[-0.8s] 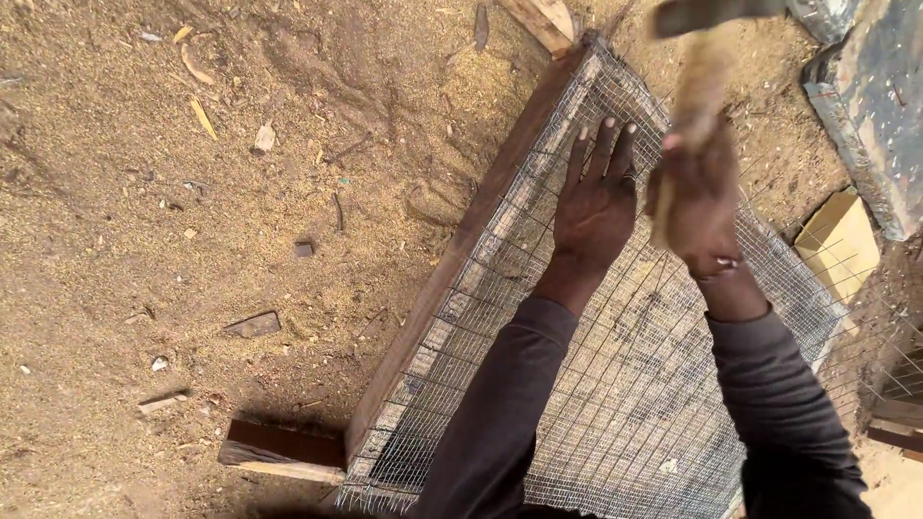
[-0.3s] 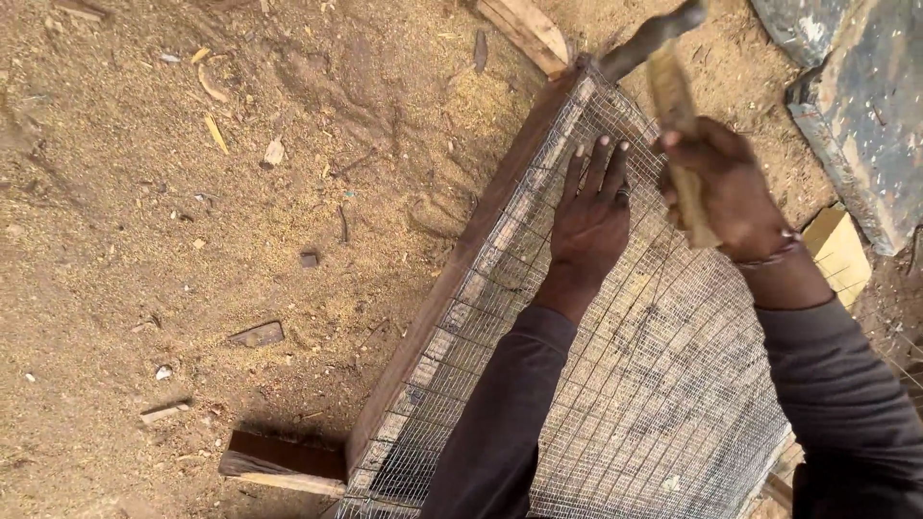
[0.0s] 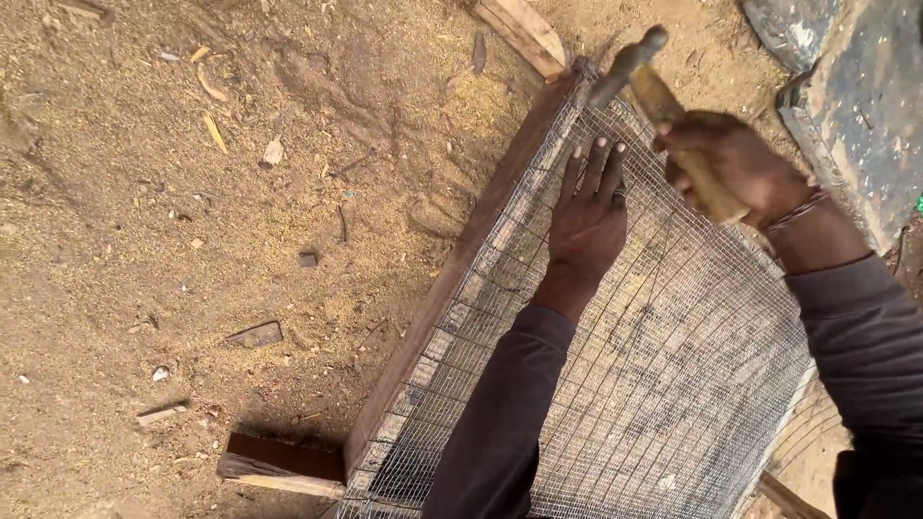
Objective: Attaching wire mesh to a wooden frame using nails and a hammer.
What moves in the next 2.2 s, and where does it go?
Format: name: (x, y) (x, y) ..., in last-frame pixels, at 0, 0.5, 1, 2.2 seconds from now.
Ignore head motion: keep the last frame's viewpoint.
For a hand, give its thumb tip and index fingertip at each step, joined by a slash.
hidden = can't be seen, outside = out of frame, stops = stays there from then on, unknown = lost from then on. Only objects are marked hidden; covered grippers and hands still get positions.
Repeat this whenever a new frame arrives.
ball-peen hammer with wooden handle: (660, 107) (717, 106) (614, 149) (722, 220)
left hand: (619, 207)/(605, 211) (619, 207)/(603, 215) (624, 207)/(620, 179) (486, 372)/(477, 321)
right hand: (693, 117)/(682, 132) (670, 154)/(669, 155) (653, 164)/(641, 176) (701, 251)/(685, 252)

